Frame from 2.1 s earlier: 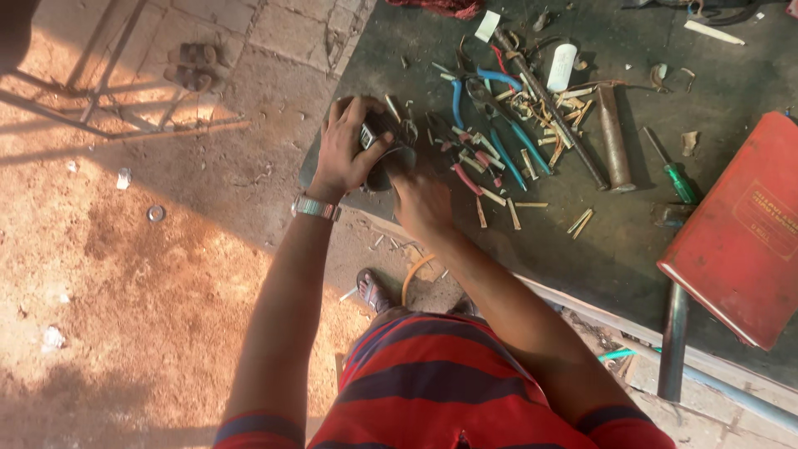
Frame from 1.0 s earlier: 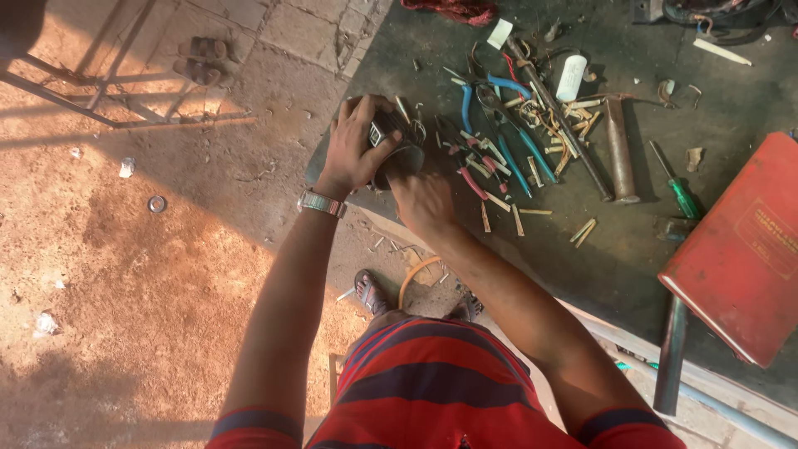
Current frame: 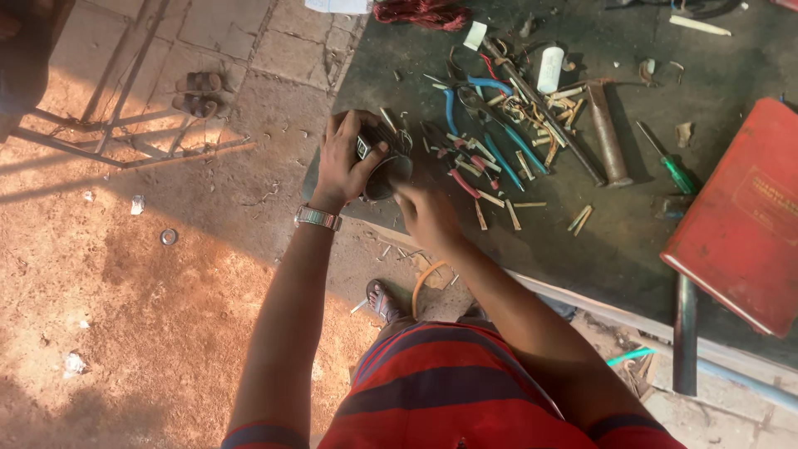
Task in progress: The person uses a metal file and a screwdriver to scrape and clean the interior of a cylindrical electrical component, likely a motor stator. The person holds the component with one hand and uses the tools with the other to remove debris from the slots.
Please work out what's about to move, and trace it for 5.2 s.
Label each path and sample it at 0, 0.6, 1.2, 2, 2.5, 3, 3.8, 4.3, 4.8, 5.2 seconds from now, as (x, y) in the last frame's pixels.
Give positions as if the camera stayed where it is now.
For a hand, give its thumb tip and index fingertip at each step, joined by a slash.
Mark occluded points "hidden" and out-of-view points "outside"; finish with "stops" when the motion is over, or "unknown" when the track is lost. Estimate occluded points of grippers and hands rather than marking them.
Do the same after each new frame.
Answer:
finned cylindrical motor stator: (377, 158) (383, 160) (392, 179) (395, 155) (375, 157) (366, 158) (377, 146) stops
flat toothed metal file: hidden hidden (414, 202) (429, 180) (410, 179) (400, 185) (402, 167) (408, 171) stops
left hand: (387, 148)/(373, 123) (396, 152)/(381, 127) (414, 188)/(400, 130) (400, 173)/(399, 113) (388, 164)/(377, 113) (380, 163)/(372, 113) (397, 148)/(378, 103) (407, 148)/(380, 109) stops
right hand: (396, 195)/(388, 177) (394, 187)/(383, 173) (432, 232)/(416, 205) (458, 212)/(435, 180) (442, 207)/(417, 180) (434, 216)/(405, 184) (425, 181)/(402, 164) (438, 197)/(416, 174) (439, 203)/(415, 175) (429, 208)/(406, 176)

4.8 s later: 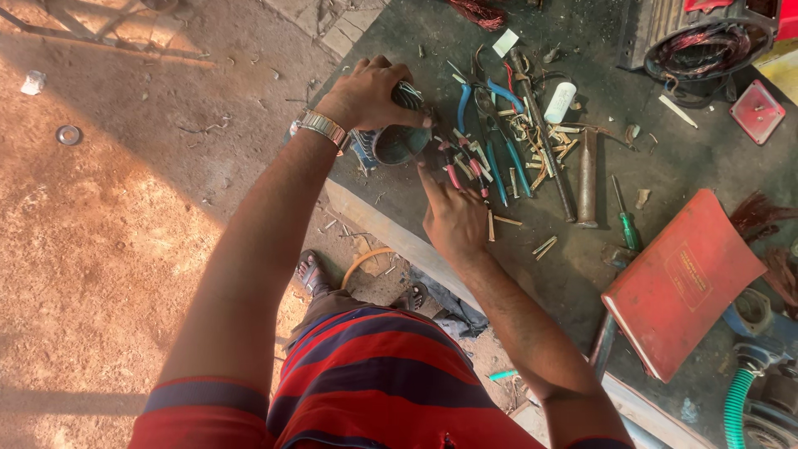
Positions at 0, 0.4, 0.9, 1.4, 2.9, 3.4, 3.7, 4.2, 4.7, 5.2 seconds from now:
finned cylindrical motor stator: (394, 123) (393, 125) (392, 123) (399, 125) (424, 136) (449, 143) (444, 139) (407, 124) (410, 119) (413, 134)
left hand: (426, 129)/(406, 82) (424, 131)/(405, 82) (426, 130)/(410, 82) (434, 133)/(416, 86) (455, 147)/(441, 102) (473, 154)/(462, 106) (470, 145)/(456, 117) (439, 137)/(429, 100) (443, 129)/(428, 92) (444, 142)/(437, 109)
right hand: (437, 199)/(425, 165) (426, 201)/(416, 163) (421, 171)/(413, 152) (413, 161)/(407, 144) (444, 167)/(432, 138) (455, 169)/(444, 151) (456, 170)/(447, 151) (421, 155)/(418, 141) (423, 155)/(417, 140) (432, 169)/(427, 155)

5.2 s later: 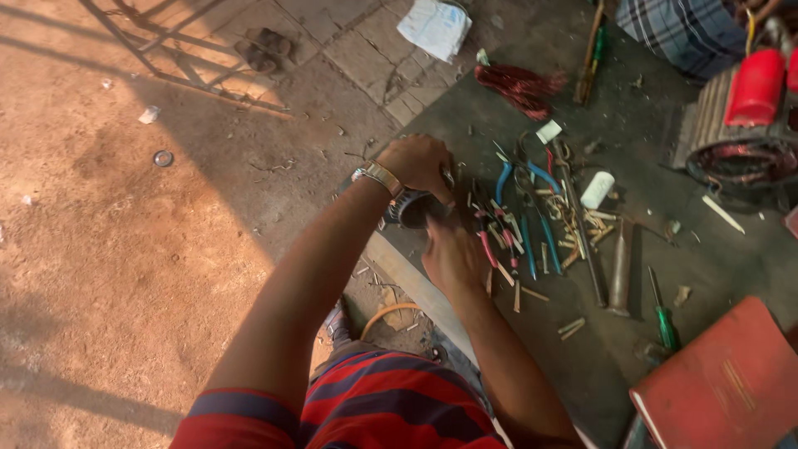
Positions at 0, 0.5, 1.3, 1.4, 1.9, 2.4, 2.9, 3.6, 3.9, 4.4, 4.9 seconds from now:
finned cylindrical motor stator: (418, 196) (409, 194) (407, 199) (406, 199) (395, 202) (394, 204) (394, 203) (388, 202) (386, 199) (385, 202) (383, 208)
left hand: (445, 207)/(445, 176) (440, 208)/(435, 173) (434, 215)/(428, 180) (434, 215)/(428, 177) (419, 219)/(418, 179) (420, 218)/(420, 182) (415, 217)/(418, 182) (411, 214)/(412, 177) (405, 216)/(406, 172) (400, 221)/(405, 176) (396, 237)/(405, 192)
right hand: (432, 232)/(429, 218) (421, 217)/(420, 198) (409, 231)/(411, 223) (416, 245)/(414, 222) (405, 240)/(401, 220) (399, 229)/(397, 218) (404, 254)/(404, 228) (390, 246)/(392, 220) (389, 249)/(387, 228) (390, 271)/(387, 230) (377, 259)/(378, 257)

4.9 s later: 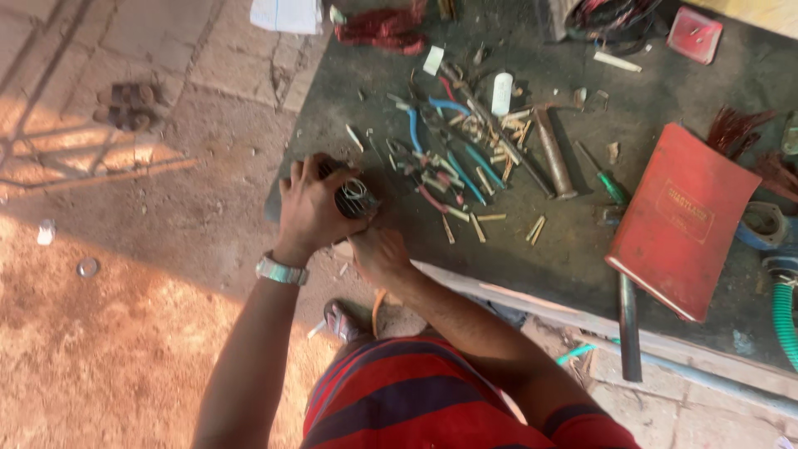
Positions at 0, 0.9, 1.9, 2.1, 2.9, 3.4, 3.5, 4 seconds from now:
finned cylindrical motor stator: (343, 200) (354, 117) (408, 91) (403, 95) (385, 84) (419, 69) (416, 72) (424, 80)
flat toothed metal file: hidden hidden hidden hidden (405, 128) (444, 98) (436, 98) hidden
left hand: (370, 219)/(355, 173) (372, 144)/(358, 97) (434, 105)/(408, 64) (428, 97)/(406, 63) (406, 104)/(393, 65) (440, 85)/(426, 48) (440, 82)/(424, 48) (444, 95)/(434, 60)
right hand: (362, 248)/(362, 246) (371, 193)/(367, 179) (410, 129)/(407, 129) (417, 132)/(412, 131) (423, 155)/(410, 120) (467, 137)/(448, 99) (462, 130)/(445, 91) (425, 116)/(426, 98)

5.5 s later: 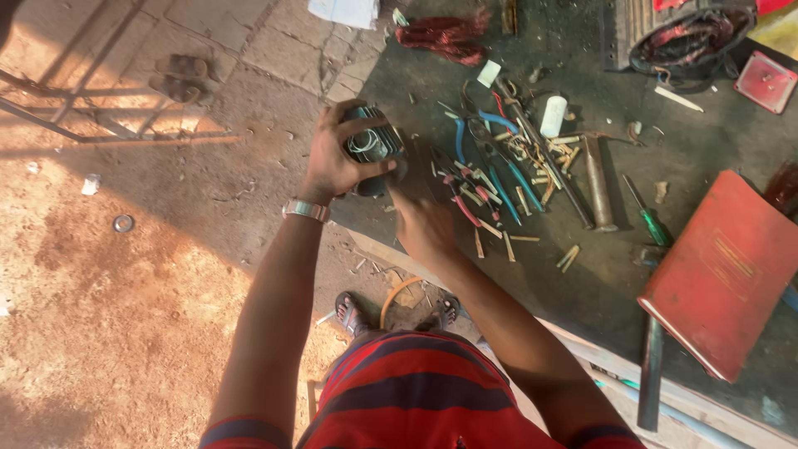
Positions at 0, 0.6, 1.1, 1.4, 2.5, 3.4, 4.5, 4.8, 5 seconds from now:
flat toothed metal file: hidden (394, 179) (381, 185) (376, 187) hidden hidden hidden hidden hidden
right hand: (400, 209)/(390, 179) (413, 220)/(400, 187) (391, 204)/(384, 174) (383, 218)/(378, 201) (390, 192)/(383, 171) (386, 194)/(378, 158) (387, 201)/(380, 176) (388, 201)/(380, 178) (382, 200)/(379, 190)

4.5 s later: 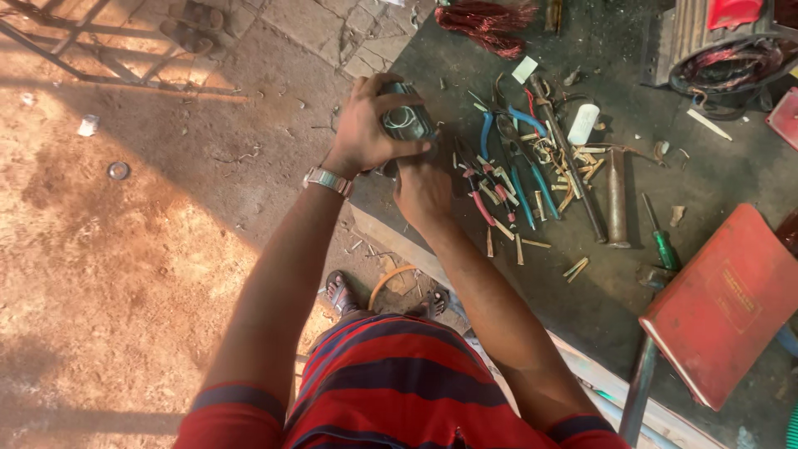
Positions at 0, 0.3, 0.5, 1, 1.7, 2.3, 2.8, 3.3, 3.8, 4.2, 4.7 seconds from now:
finned cylindrical motor stator: (403, 126) (397, 126) (390, 127) (381, 129) (373, 130) (375, 133) (357, 148) (356, 152) (358, 154) (388, 164) (374, 167)
flat toothed metal file: hidden hidden hidden (398, 177) (389, 165) (388, 171) (386, 176) (384, 178) (387, 187) (538, 226) (531, 233)
left hand: (423, 149)/(415, 104) (415, 149)/(411, 102) (408, 149)/(402, 100) (398, 148)/(394, 97) (386, 144)/(374, 94) (391, 152)/(377, 101) (363, 154)/(334, 105) (365, 159)/(335, 107) (363, 168)/(342, 100) (387, 179)/(388, 121) (373, 148)/(350, 111)
right hand: (403, 182)/(400, 156) (404, 182)/(400, 157) (398, 180)/(396, 170) (418, 208)/(410, 178) (398, 196)/(392, 159) (387, 179)/(382, 157) (399, 203)/(390, 173) (402, 209)/(388, 180) (418, 221)/(396, 192) (544, 248)/(546, 225) (537, 253)/(539, 228)

